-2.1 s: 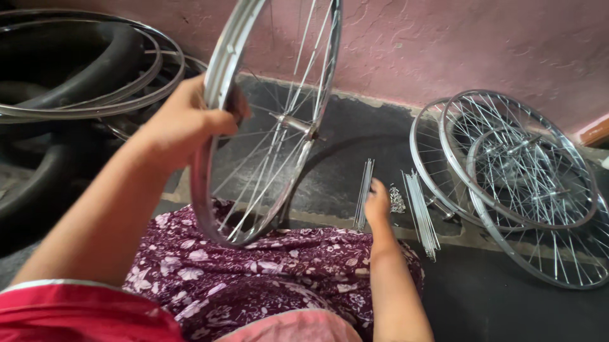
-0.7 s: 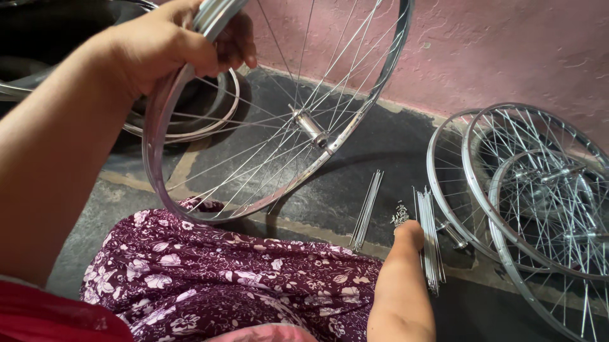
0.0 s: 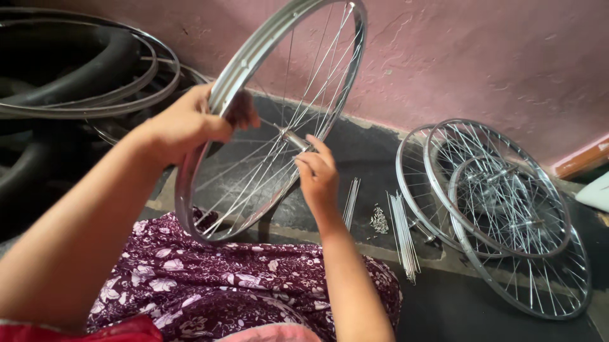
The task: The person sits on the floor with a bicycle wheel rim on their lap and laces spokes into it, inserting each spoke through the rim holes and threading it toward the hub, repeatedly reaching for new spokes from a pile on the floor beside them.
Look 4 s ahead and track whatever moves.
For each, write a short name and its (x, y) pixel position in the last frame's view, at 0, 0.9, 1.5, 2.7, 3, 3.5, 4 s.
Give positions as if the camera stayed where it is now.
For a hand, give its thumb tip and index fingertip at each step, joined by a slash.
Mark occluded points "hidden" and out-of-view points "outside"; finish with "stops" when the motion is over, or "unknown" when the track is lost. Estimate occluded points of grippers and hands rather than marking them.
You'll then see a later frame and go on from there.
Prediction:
partly laced silver bicycle wheel: (278, 123) (269, 133) (258, 136) (270, 138) (279, 140) (279, 142) (284, 140)
left hand: (227, 134)/(249, 118) (246, 153)/(232, 122) (212, 181)/(222, 169) (303, 203)/(298, 176) (318, 198)/(313, 180) (305, 191)/(315, 188) (314, 200)/(321, 199)
right hand: (299, 161)/(300, 158) (281, 147)/(284, 144) (274, 161)/(275, 157) (368, 295)/(365, 290) (298, 283)/(300, 278) (281, 268)/(285, 261) (289, 272)/(295, 267)

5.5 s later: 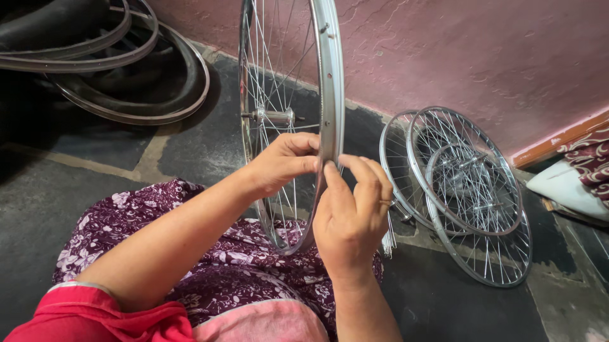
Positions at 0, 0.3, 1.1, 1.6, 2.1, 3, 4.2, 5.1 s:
left hand: (319, 164)/(328, 160) (319, 160)/(328, 164) (321, 167)/(329, 162) (322, 165)/(331, 164) (317, 167)/(329, 164) (317, 165)/(328, 164) (316, 232)/(325, 195) (291, 251)/(304, 228)
right hand: (338, 181)/(331, 165) (334, 186)/(329, 167) (284, 257)/(304, 220) (274, 257)/(279, 242) (273, 255)/(278, 238) (274, 254)/(292, 220) (303, 165)/(342, 126) (281, 185)/(302, 173)

